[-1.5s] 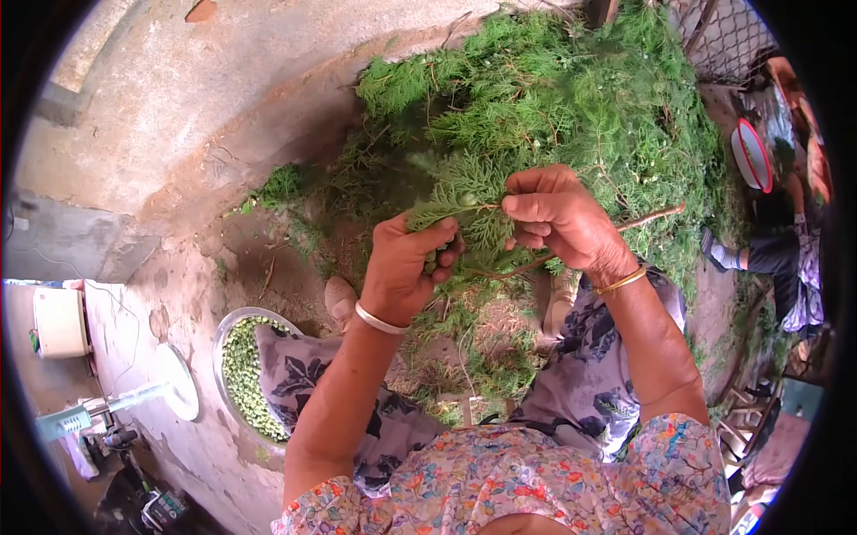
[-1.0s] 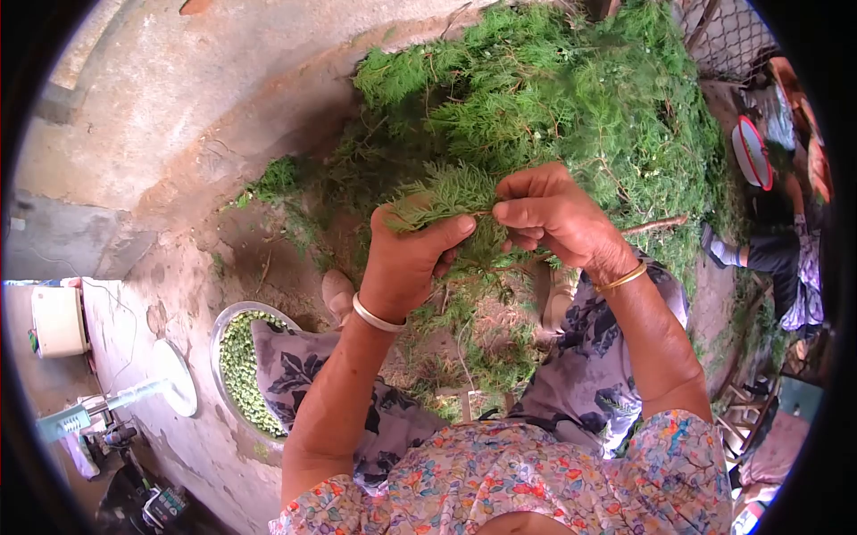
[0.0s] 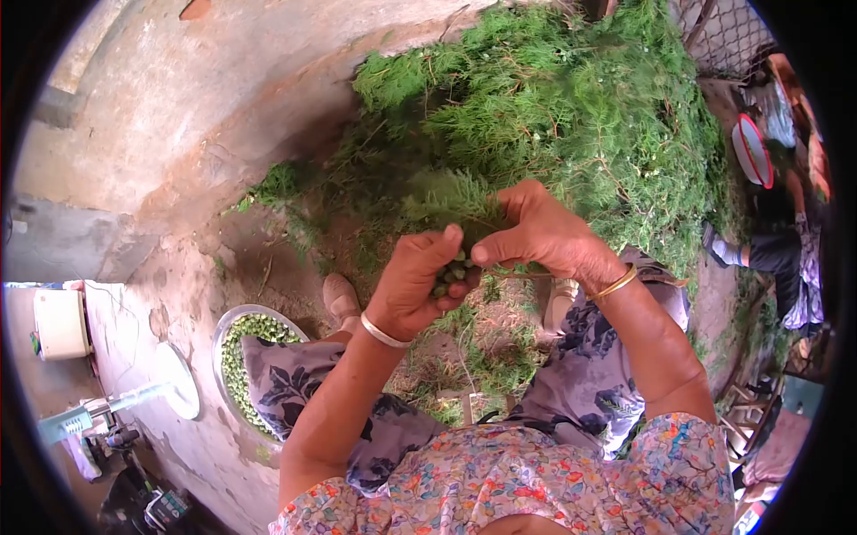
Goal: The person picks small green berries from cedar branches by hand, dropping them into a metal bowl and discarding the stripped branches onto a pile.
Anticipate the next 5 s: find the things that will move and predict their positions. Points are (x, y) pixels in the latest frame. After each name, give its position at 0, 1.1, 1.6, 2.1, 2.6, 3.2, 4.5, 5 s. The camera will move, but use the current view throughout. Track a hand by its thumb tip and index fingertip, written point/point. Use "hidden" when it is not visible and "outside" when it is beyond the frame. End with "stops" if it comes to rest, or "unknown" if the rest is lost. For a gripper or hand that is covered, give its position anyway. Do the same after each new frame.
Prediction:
large leafy cedar branch: (479, 221) (514, 206) (495, 211) (420, 299) (489, 331) (501, 314) (637, 305) (713, 455)
handful of green berries: (453, 274) (426, 264) (429, 285) (281, 350) hidden hidden hidden hidden
left hand: (448, 222)/(466, 249) (440, 268)/(436, 264) (442, 262)/(439, 265) (262, 319)/(270, 309) (232, 406)/(224, 399) (237, 428)/(236, 407) (367, 312)/(430, 313) (367, 313)/(386, 319)
right hand: (471, 250)/(475, 234) (496, 210)/(520, 213) (511, 221)/(531, 210) (500, 308)/(490, 283) (575, 331)/(577, 326) (634, 386)/(647, 367) (688, 389)/(689, 388) (693, 482)/(694, 487)

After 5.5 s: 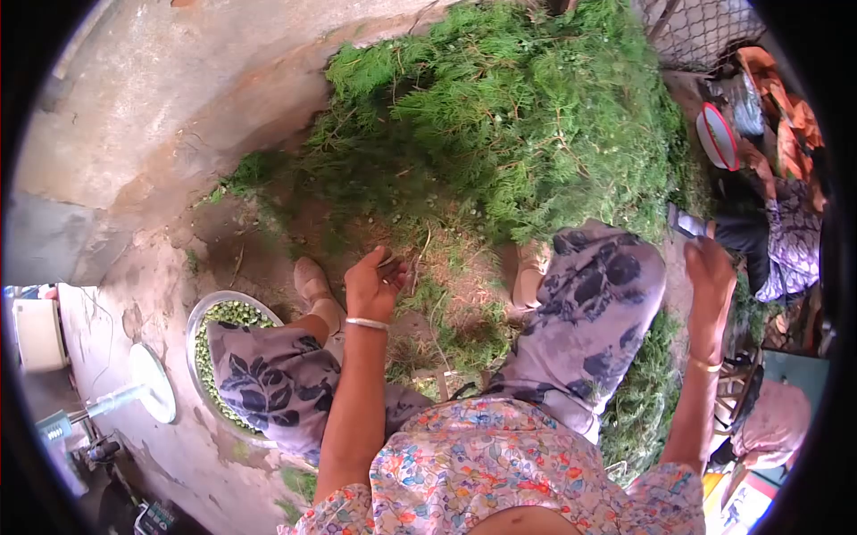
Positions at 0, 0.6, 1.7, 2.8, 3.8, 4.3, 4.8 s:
small forked cedar branch: hidden (419, 211) (414, 170) (405, 188) (394, 184) (372, 180) (380, 185)
left hand: (377, 246)/(383, 251) (432, 229)/(416, 209) (403, 183)/(409, 161) (406, 198)/(415, 191) (390, 192)/(399, 184) (360, 180)/(372, 180) (373, 174)/(384, 173)
right hand: (695, 250)/(701, 234) (524, 165)/(527, 158) (481, 144)/(469, 138) (430, 158)/(426, 151) (418, 163)/(421, 163) (452, 124)/(445, 133) (407, 170)/(418, 167)

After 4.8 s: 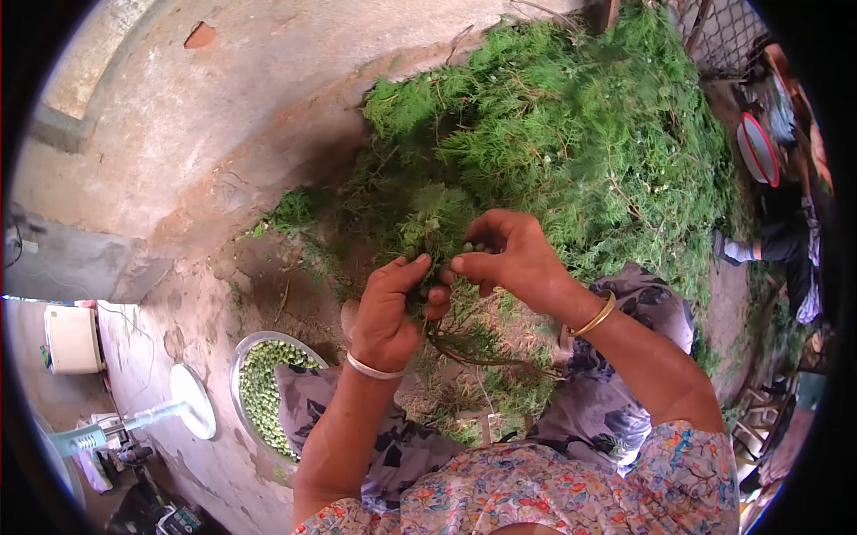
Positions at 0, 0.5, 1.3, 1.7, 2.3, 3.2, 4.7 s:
small forked cedar branch: (428, 267) (430, 274) (409, 265) (421, 267) (431, 260) (447, 270) (459, 260)
left hand: (421, 257)/(433, 254) (431, 261)/(441, 258) (394, 246)/(405, 251) (417, 259)/(425, 258) (437, 273)/(442, 265) (455, 279)/(462, 278) (455, 268)/(466, 262)
right hand: (458, 254)/(469, 245) (471, 259)/(471, 257) (468, 273)/(453, 261) (462, 281)/(456, 273) (480, 220)/(482, 228) (475, 256)/(469, 246) (477, 249)/(474, 248)

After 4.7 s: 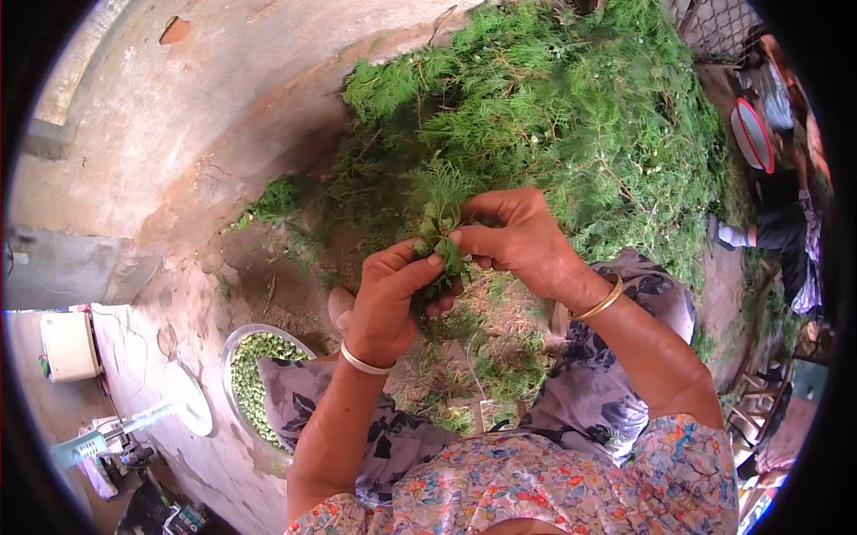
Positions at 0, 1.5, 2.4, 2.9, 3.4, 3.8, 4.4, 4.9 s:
small forked cedar branch: (438, 247) (425, 259) (431, 265) (434, 275) (437, 254) (440, 258) (441, 257) (422, 268)
handful of green berries: hidden (477, 230) (479, 227) (468, 250) (475, 214) (483, 224) (479, 226) (488, 214)
left hand: (434, 255)/(446, 249) (433, 260)/(437, 258) (440, 270)/(445, 259) (435, 281)/(436, 275) (440, 258)/(446, 251) (443, 263)/(450, 255) (447, 262)/(455, 261) (428, 254)/(435, 257)
right hand: (456, 235)/(453, 233) (449, 249)/(449, 227) (449, 244)/(451, 234) (450, 265)/(444, 254) (454, 227)/(447, 217) (456, 240)/(459, 229) (460, 244)/(455, 234) (500, 177)/(462, 194)

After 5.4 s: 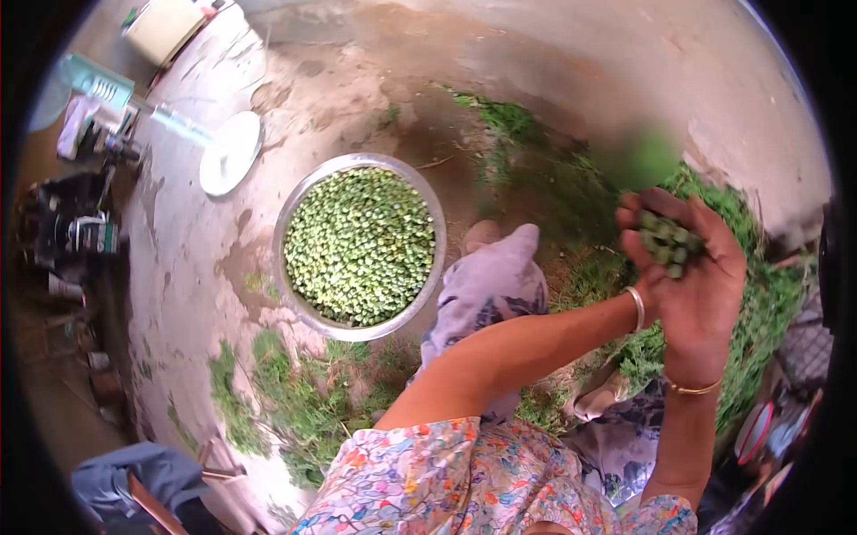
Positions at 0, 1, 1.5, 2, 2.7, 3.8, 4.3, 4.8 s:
small forked cedar branch: (682, 288) (683, 272) (667, 311) (675, 298) (678, 295) (682, 294) (676, 309) (677, 298)
handful of green berries: (668, 243) hidden hidden (717, 290) hidden hidden hidden (716, 304)
left hand: (692, 281)/(699, 262) (681, 278)/(673, 282) (659, 305)/(656, 301) (672, 298)/(672, 294) (655, 303)/(675, 299) (661, 302)/(682, 294) (660, 326)/(679, 316) (655, 308)/(679, 299)
right hand: (700, 203)/(655, 192) (717, 272)/(720, 263) (674, 303)/(674, 290) (724, 286)/(716, 283) (691, 303)/(694, 294) (715, 298)/(711, 299) (681, 319)/(676, 318) (729, 287)/(716, 295)

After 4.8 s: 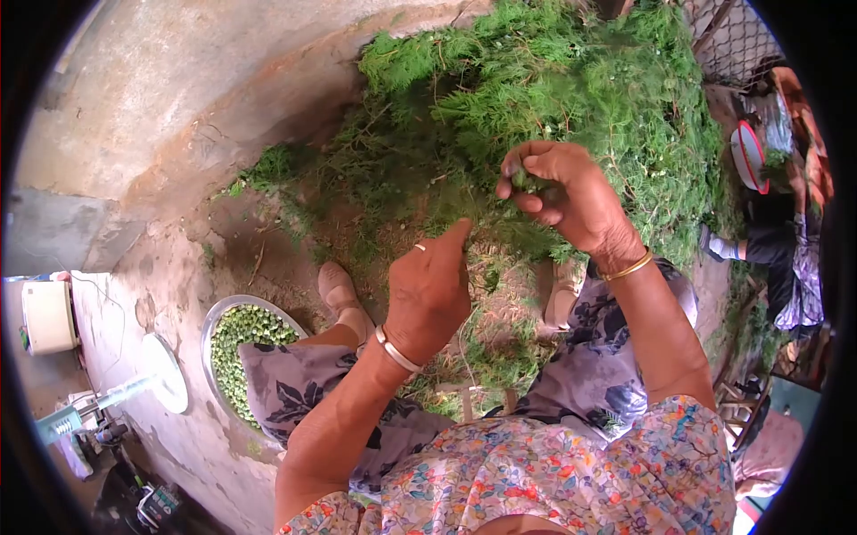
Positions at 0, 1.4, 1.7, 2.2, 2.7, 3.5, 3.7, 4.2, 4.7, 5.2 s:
small forked cedar branch: (466, 227) (403, 224) (435, 227) (466, 214) (417, 205) (414, 197) (426, 210) (382, 199) (409, 202) (414, 208)
handful of green berries: (528, 182) hidden hidden hidden (538, 177) (490, 242) (478, 257) (487, 267) hidden hidden
left hand: (449, 266)/(466, 229) (385, 191)/(400, 194) (422, 197)/(440, 202) (460, 200)/(478, 206) (408, 192)/(429, 202) (394, 178)/(411, 191) (420, 192)/(426, 207) (377, 183)/(387, 195) (392, 184)/(413, 194) (400, 190)/(412, 203)
right hand: (524, 142)/(518, 168) (474, 233)/(471, 232) (457, 243)/(456, 230) (477, 215)/(481, 212) (539, 153)/(523, 166) (462, 280)/(453, 269) (463, 282)/(471, 274) (475, 291)/(476, 286) (458, 250)/(454, 266) (462, 289)/(447, 281)

